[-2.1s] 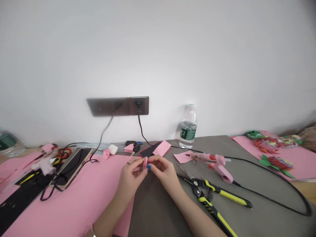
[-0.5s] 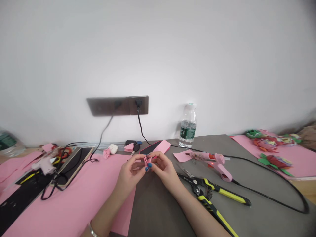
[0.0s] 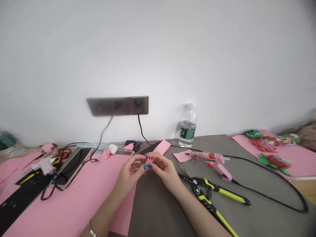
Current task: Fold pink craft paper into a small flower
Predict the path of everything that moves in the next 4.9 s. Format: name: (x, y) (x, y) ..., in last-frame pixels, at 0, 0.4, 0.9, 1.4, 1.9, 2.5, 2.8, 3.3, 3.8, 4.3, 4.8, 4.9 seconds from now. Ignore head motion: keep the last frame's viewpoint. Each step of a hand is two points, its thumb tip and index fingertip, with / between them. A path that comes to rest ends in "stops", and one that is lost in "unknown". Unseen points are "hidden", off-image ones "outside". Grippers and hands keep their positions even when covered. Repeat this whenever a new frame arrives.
folded pink paper piece: (149, 161) (149, 164) (147, 162) (148, 163) (145, 165) (145, 164) (144, 165) (146, 163) (144, 162) stops
left hand: (147, 165)/(147, 160) (150, 172)/(150, 158) (147, 164)/(143, 165) (145, 163)/(144, 164) (147, 165)/(144, 167) (145, 166)/(143, 168) (141, 168)/(140, 170) (146, 169)/(146, 170) (144, 165)/(143, 168) (144, 166)/(143, 168) (142, 171)/(140, 170) (141, 171)/(140, 170)
right hand: (149, 164)/(147, 157) (151, 162)/(146, 156) (150, 163)/(148, 160) (150, 162)/(148, 154) (148, 164)/(148, 165) (148, 165)/(151, 160) (148, 162)/(152, 161) (148, 165)/(146, 164) (147, 164)/(141, 163) stops

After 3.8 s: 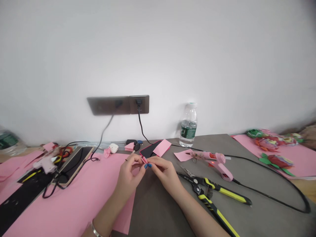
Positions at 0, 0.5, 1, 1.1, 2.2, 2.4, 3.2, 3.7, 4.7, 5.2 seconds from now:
left hand: (144, 164)/(143, 167) (144, 166)/(143, 167) (142, 170)/(140, 169) (142, 170)/(140, 169) (141, 169)/(145, 171) (139, 169)/(142, 172) (141, 170)/(138, 174) (142, 170)/(141, 175) (142, 157)/(145, 157) (144, 159)/(146, 161)
right hand: (148, 163)/(142, 162) (147, 164)/(141, 164) (147, 165)/(142, 164) (147, 165)/(142, 164) (151, 168)/(152, 171) (153, 167)/(154, 171) (152, 165)/(148, 164) (150, 167)/(146, 166) (154, 162)/(150, 165) (154, 162)/(149, 165)

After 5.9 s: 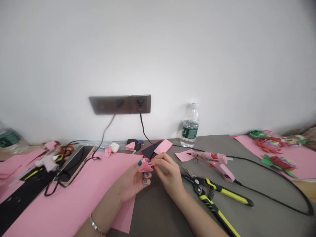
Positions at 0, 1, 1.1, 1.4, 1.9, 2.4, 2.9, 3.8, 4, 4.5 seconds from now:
folded pink paper piece: (146, 166) (150, 160) (150, 160) (151, 162) (149, 163) (149, 165) (149, 164) (148, 160) (148, 163) (151, 161)
left hand: (144, 158)/(147, 162) (145, 165)/(145, 166) (145, 164)/(144, 162) (145, 165)/(147, 168) (143, 167)/(143, 172) (143, 167)/(143, 172) (142, 167)/(142, 171) (139, 166)/(142, 170) (139, 169)/(143, 172) (145, 161)/(146, 159)
right hand: (156, 163)/(149, 166) (155, 165)/(157, 168) (155, 166)/(156, 169) (153, 168)/(156, 170) (154, 166)/(155, 168) (155, 167)/(156, 168) (154, 166)/(153, 167) (156, 166)/(156, 171) (156, 169)/(155, 177) (159, 166)/(156, 174)

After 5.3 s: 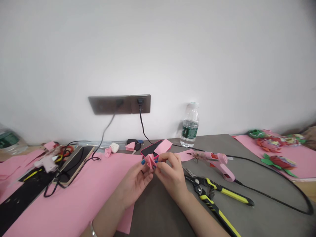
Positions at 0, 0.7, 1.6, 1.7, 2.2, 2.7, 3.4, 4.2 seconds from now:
left hand: (145, 161)/(149, 160) (147, 164)/(148, 159) (147, 161)/(148, 160) (147, 162)/(148, 161) (143, 158)/(145, 157) (145, 159)/(147, 156) (147, 168)/(152, 161) (145, 164)/(147, 163)
right hand: (158, 162)/(158, 171) (159, 163)/(159, 173) (159, 163)/(157, 171) (160, 163)/(158, 171) (153, 166)/(152, 163) (157, 161)/(155, 164) (154, 162)/(158, 166) (152, 164)/(152, 159)

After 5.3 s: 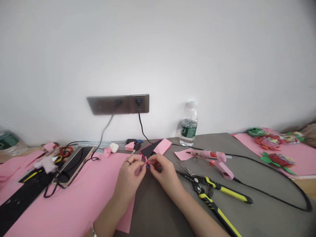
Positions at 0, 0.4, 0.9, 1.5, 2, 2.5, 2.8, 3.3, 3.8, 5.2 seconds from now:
small pink paper flower: (108, 152) (108, 152) (108, 152) (108, 152) (108, 152) (108, 152) (108, 151) (130, 151) (145, 161) hidden
left hand: (143, 164)/(146, 168) (145, 166)/(149, 159) (142, 162)/(146, 163) (143, 161)/(147, 161) (146, 164)/(148, 158) (147, 166)/(149, 164) (110, 150)/(112, 143) (125, 154)/(130, 157) (140, 165)/(146, 171) (145, 171)/(149, 163)
right hand: (153, 165)/(147, 164) (154, 163)/(149, 161) (148, 165)/(146, 160) (149, 166)/(147, 156) (152, 159)/(152, 162) (150, 162)/(149, 157) (154, 163)/(150, 156) (157, 158)/(152, 155) (151, 162)/(153, 170) (154, 166)/(146, 159)

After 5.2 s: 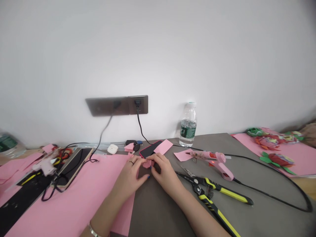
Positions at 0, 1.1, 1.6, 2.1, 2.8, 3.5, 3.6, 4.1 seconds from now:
left hand: (144, 172)/(148, 165) (147, 164)/(146, 165) (144, 163)/(144, 166) (139, 164)/(141, 164) (141, 165)/(146, 162) (141, 167)/(145, 166) stops
right hand: (154, 167)/(145, 161) (150, 162)/(150, 161) (151, 162)/(151, 164) (151, 162)/(151, 164) (148, 167)/(148, 165) (151, 168)/(146, 164) (152, 168)/(146, 162) (150, 166)/(147, 166)

